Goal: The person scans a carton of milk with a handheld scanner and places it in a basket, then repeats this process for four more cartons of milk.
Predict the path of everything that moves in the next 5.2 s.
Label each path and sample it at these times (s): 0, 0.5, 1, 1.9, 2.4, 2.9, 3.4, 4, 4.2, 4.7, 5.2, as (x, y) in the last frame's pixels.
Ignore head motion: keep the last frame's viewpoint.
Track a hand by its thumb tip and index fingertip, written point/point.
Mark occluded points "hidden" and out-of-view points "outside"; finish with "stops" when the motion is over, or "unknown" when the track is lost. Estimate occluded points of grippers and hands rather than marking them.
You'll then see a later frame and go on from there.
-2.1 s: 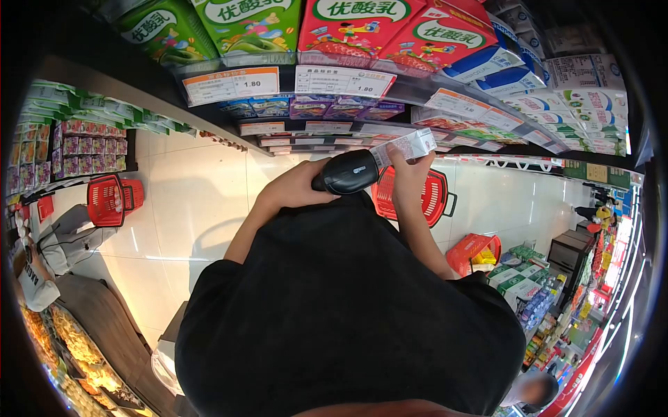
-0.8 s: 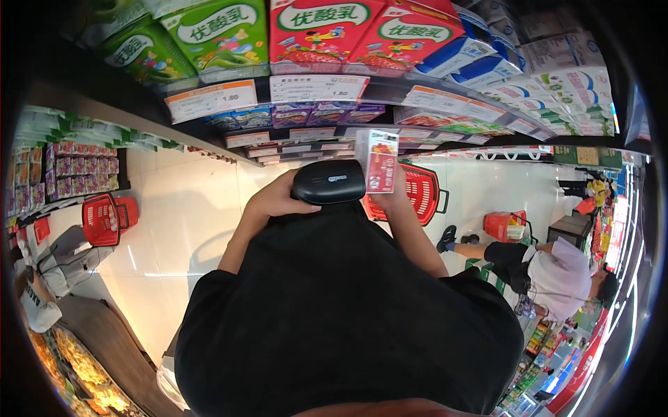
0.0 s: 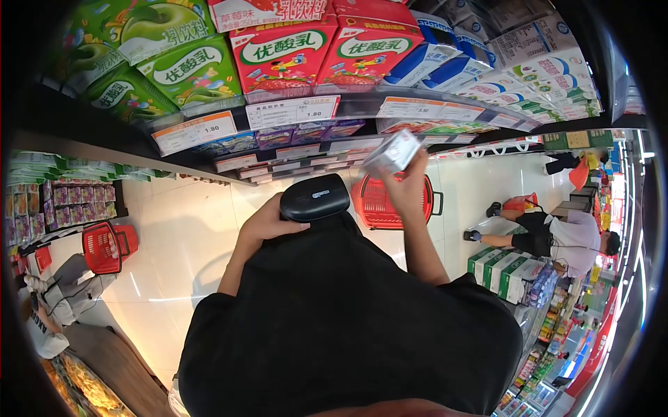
black handheld barcode scanner: (315, 198) (317, 196) (314, 194) (320, 191) (315, 186) (311, 183) (314, 183) (316, 186) (312, 184) stops
red and white milk carton: (394, 154) (416, 129) (398, 128) (368, 134) stops
purple milk carton: (345, 128) (345, 128) (345, 128) (345, 128) (351, 127) (365, 133) (359, 182) (370, 166) stops
left hand: (308, 228)/(310, 193) (308, 224)/(309, 194) (307, 222)/(309, 189) (312, 221)/(312, 196) (309, 215)/(310, 192) (308, 211)/(306, 188) (309, 211)/(309, 187) (314, 214)/(308, 165) (309, 209)/(304, 158) (296, 201)/(293, 161) (298, 204)/(296, 162)
right hand: (377, 165)/(408, 141) (399, 126)/(434, 113) (413, 98)/(453, 109) (327, 135)/(343, 105) (338, 133)/(348, 107) (349, 139)/(388, 121) (379, 166)/(353, 163) (362, 163)/(382, 153) stops

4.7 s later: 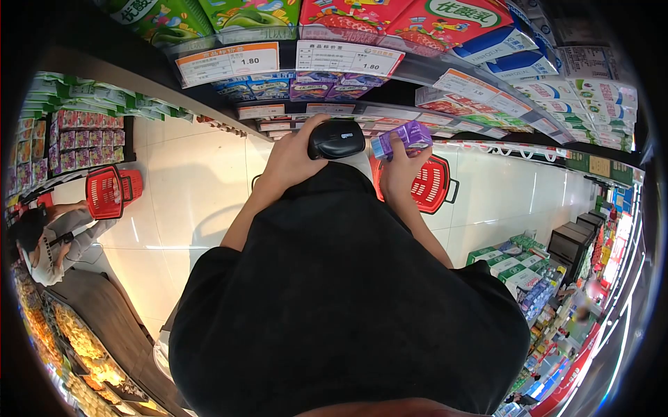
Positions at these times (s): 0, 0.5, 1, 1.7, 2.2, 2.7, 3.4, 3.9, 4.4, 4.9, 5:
black handheld barcode scanner: (337, 140) (339, 143) (341, 146) (343, 149) (341, 149) (332, 141) (325, 140) (327, 145) (334, 151) (311, 153) (310, 157)
purple milk carton: (402, 140) (402, 139) (402, 138) (403, 137) (402, 138) (394, 137) (401, 108) (388, 90) (393, 92) (380, 86) (383, 97)
left hand: (322, 160)/(326, 117) (323, 163)/(329, 118) (329, 163)/(332, 122) (328, 167)/(333, 128) (331, 168)/(334, 125) (328, 159)/(320, 118) (323, 157)/(313, 118) (323, 163)/(319, 123) (327, 168)/(324, 128) (310, 169)/(297, 133) (311, 174)/(297, 137)
right hand: (394, 134)/(420, 133) (394, 133)/(420, 131) (395, 132)/(421, 130) (390, 134)/(415, 128) (388, 137)/(415, 127) (421, 126)/(386, 109) (397, 104)/(427, 86) (374, 97)/(401, 65) (398, 97)/(416, 69) (397, 60)/(398, 49) (411, 64)/(407, 52)

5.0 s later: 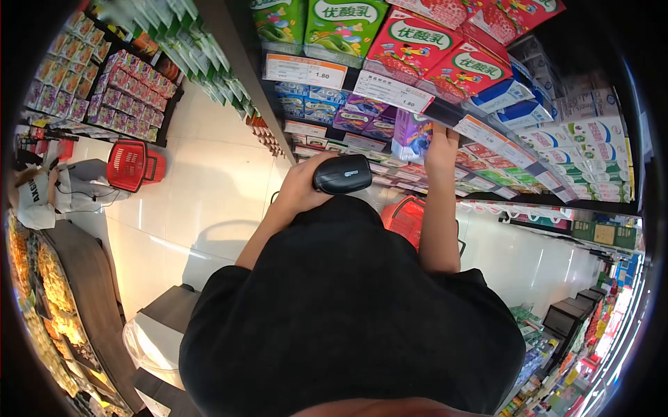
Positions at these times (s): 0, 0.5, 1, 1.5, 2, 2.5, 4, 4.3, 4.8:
black handheld barcode scanner: (342, 174) (374, 176) (351, 230) (337, 230) (255, 206) (290, 195) (369, 174) (369, 172) (367, 166)
purple milk carton: (412, 137) (409, 205) (401, 223) (398, 229) (347, 207) (365, 192) (414, 173) (420, 174) (416, 168)
left hand: (339, 189)/(336, 154) (366, 195)/(367, 156) (354, 243)/(355, 228) (337, 248)/(339, 224) (246, 231)/(258, 180) (275, 218)/(299, 174) (361, 195)/(368, 173) (360, 192)/(367, 169) (358, 188)/(365, 163)
right hand: (439, 112)/(438, 103) (431, 194)/(408, 187) (413, 222)/(420, 211) (423, 228)/(401, 221) (350, 209)/(338, 193) (357, 189)/(357, 180) (418, 173)/(432, 166) (422, 170)/(441, 168) (419, 169)/(435, 162)

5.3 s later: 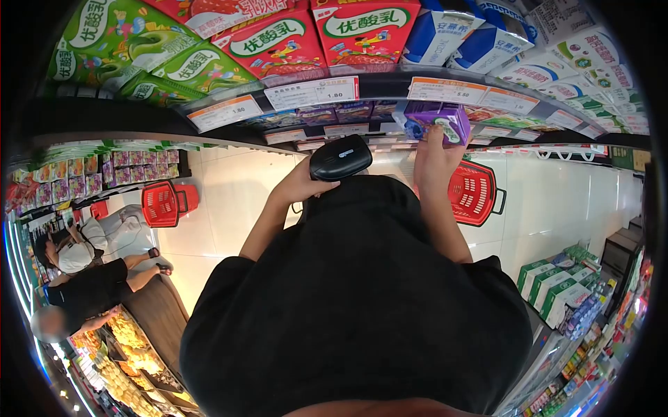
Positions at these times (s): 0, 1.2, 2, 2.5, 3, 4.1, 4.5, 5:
black handheld barcode scanner: (340, 158) (347, 169) (345, 166) (347, 168) (348, 172) (355, 164) stops
red and white milk carton: (450, 111) (450, 111) (450, 111) (450, 111) (455, 110) (415, 151) (423, 156) (416, 154)
purple milk carton: (435, 124) (385, 112) stops
left hand: (337, 185)/(339, 154) (344, 196)/(345, 167) (342, 193)/(342, 163) (343, 193)/(344, 166) (343, 198)/(344, 167) (339, 188)/(363, 173) (342, 193)/(364, 181) (344, 191)/(363, 185)
right hand: (434, 123)/(455, 113) (388, 91)/(395, 74) (383, 110)/(392, 93) (463, 116)/(489, 115) (449, 92)/(495, 102) (419, 152)/(428, 133) (453, 148)/(420, 129) (436, 146)/(418, 136)

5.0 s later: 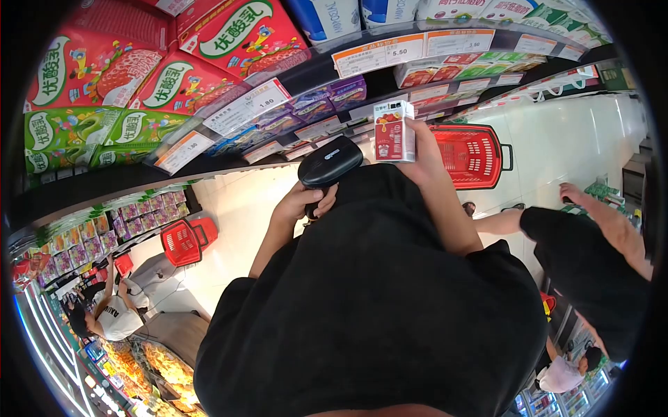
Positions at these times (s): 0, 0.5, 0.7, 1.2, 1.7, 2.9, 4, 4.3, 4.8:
black handheld barcode scanner: (330, 162) (344, 172) (339, 172) (342, 174) (343, 175) (337, 183) (335, 172) stops
red and white milk carton: (395, 131) (398, 130) (396, 131) (395, 131) (393, 135) (398, 134) (415, 94) (409, 80) (424, 74)
left hand: (318, 191)/(340, 179) (330, 203)/(347, 194) (329, 201)/(340, 195) (331, 204)/(343, 194) (334, 208)/(345, 185) (326, 218)/(339, 197) (325, 203)/(347, 192) (325, 200)/(346, 191) (325, 197)/(346, 188)
right hand: (408, 118)/(388, 113) (392, 118)/(417, 110) (386, 121)/(414, 109) (387, 119)/(414, 107) (393, 119)/(408, 108) (418, 115)/(379, 122) (399, 119)/(429, 79) (395, 91)/(432, 60) (409, 60)/(450, 52)

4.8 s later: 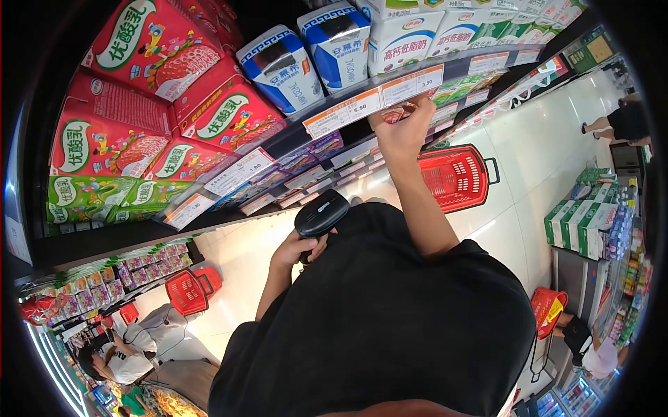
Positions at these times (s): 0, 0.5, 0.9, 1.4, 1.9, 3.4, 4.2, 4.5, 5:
black handheld barcode scanner: (322, 214) (320, 210) (327, 209) (323, 211) (340, 215) (277, 256) (350, 197) (341, 200) (337, 239)
blue and white yogurt carton: (283, 73) (283, 73) (283, 73) (324, 84) (409, 186) (334, 216) (401, 161) (404, 161) (312, 138)
left hand: (315, 241)/(334, 230) (314, 237)/(332, 227) (319, 234)/(338, 226) (317, 238)/(336, 229) (329, 240)/(348, 231) (265, 285)/(279, 272) (336, 230)/(355, 206) (328, 232)/(347, 219) (329, 266)/(340, 231)
right hand: (374, 107)/(409, 92) (381, 113)/(408, 99) (322, 140)/(308, 85) (329, 126)/(295, 45) (431, 164)/(405, 160) (315, 210)/(331, 196) (396, 146)/(407, 134) (418, 149)/(421, 127) (308, 240)/(215, 78)

